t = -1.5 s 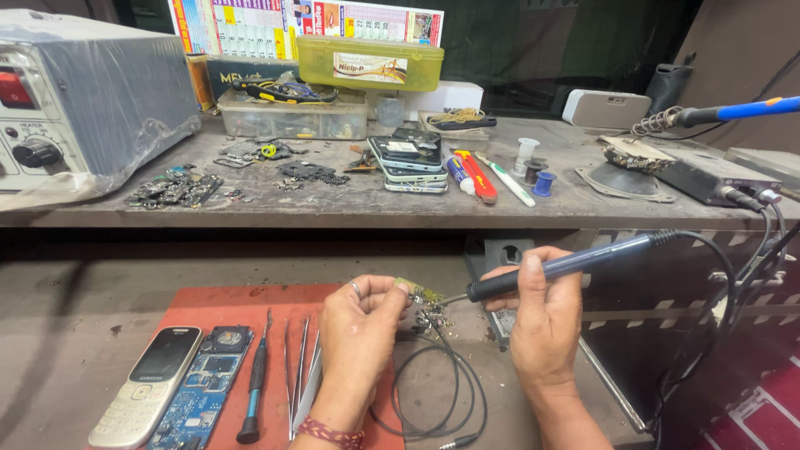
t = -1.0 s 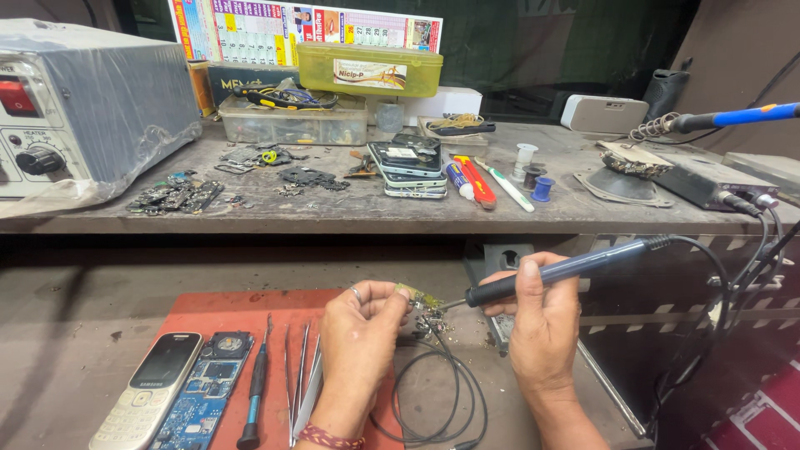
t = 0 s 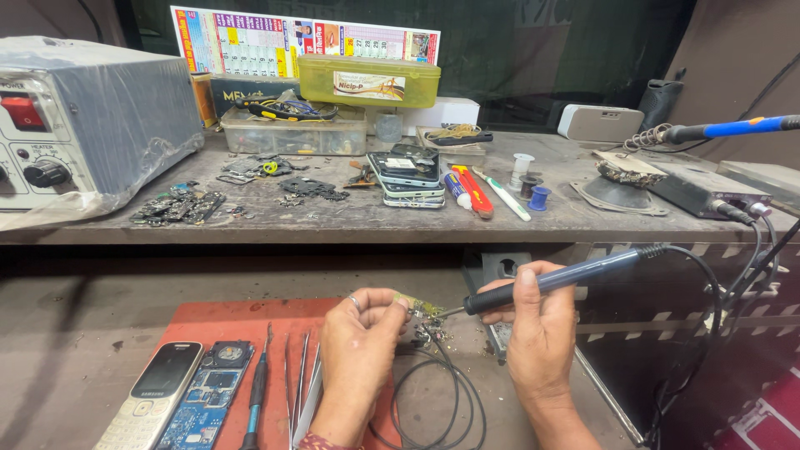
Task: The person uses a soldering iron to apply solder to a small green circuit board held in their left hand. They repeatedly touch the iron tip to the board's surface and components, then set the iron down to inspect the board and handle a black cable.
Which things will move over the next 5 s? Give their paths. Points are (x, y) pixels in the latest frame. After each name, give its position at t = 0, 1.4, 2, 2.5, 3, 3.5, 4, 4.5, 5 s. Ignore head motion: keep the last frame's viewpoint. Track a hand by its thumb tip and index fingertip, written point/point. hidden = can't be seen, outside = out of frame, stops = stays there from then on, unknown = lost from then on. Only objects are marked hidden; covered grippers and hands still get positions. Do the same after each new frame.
grey-blue soldering iron with black grip: (559, 278) (583, 202) (579, 131) (614, 118) (687, 137) (682, 145) (669, 151) (656, 143) (657, 157)
small green circuit board: (422, 318) (421, 336) stops
white solder wire spool: (520, 171) (520, 171) (520, 171) (520, 171) (520, 171) (520, 171) (527, 165) (491, 151) (489, 161)
left hand: (403, 302)/(401, 303) (376, 216)/(376, 206) (352, 119)/(341, 140) (386, 149)/(384, 147) (497, 173)/(492, 170) (511, 166)/(551, 142) (526, 167)/(545, 162) (492, 145)/(512, 128) (492, 154)/(514, 140)
right hand: (530, 270)/(519, 272) (563, 192)/(545, 192) (548, 115)/(527, 128) (578, 109)/(561, 123) (651, 129)/(634, 139) (647, 138)/(632, 146) (638, 142)/(623, 150) (624, 135)/(611, 142) (623, 150)/(607, 162)

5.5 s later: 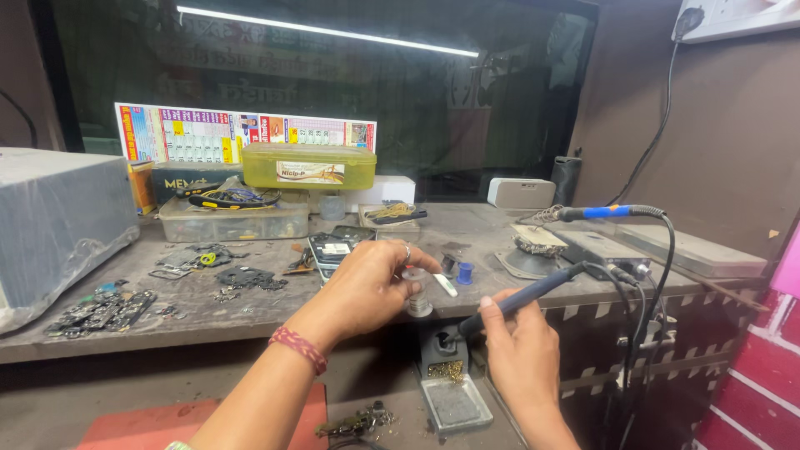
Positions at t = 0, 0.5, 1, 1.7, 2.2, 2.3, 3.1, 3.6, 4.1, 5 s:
grey-blue soldering iron with black grip: (519, 300) (508, 326) (490, 338) (522, 325) (547, 307) (550, 310) (551, 310) (553, 302) (588, 283) (597, 281)
white solder wire spool: (416, 294) (413, 327) (409, 340) (410, 335) (404, 324) (404, 324) (405, 324) (406, 316) (434, 266) (483, 277)
left hand: (417, 289)/(437, 271) (414, 323)/(430, 303) (408, 336)/(424, 318) (409, 333)/(426, 311) (401, 319)/(427, 301) (401, 319)/(425, 301) (405, 319)/(424, 301) (404, 312)/(424, 293) (433, 263)/(454, 248) (445, 260)/(466, 236)
right hand: (486, 302)/(495, 305) (474, 333)/(485, 335) (458, 350)/(467, 347) (482, 326)/(495, 330) (509, 298)/(509, 303) (517, 298)/(517, 301) (519, 300)/(516, 302) (519, 292)/(514, 294) (556, 268)/(550, 272) (566, 265)/(562, 268)

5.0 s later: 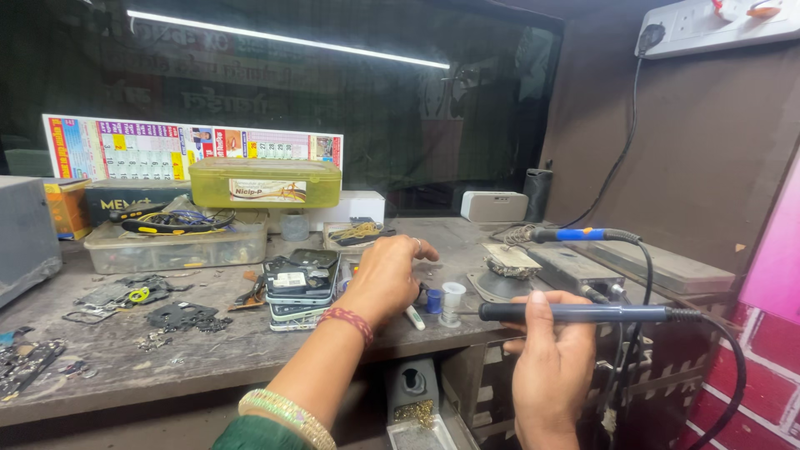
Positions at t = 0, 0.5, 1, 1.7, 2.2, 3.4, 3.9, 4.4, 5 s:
grey-blue soldering iron with black grip: (572, 312) (559, 312) (536, 326) (418, 396) (432, 397) (428, 415) (421, 418) (414, 420) (409, 416)
left hand: (410, 286)/(432, 259) (412, 285)/(432, 272) (383, 272)/(412, 256) outside outside outside outside stops
right hand: (539, 295)/(534, 297) (525, 296)/(520, 298) (500, 311)/(495, 313) (382, 395)/(381, 398) (399, 390)/(398, 390) (391, 410)/(391, 410) (384, 414)/(386, 414) (375, 417)/(379, 418) (369, 416)/(374, 419)

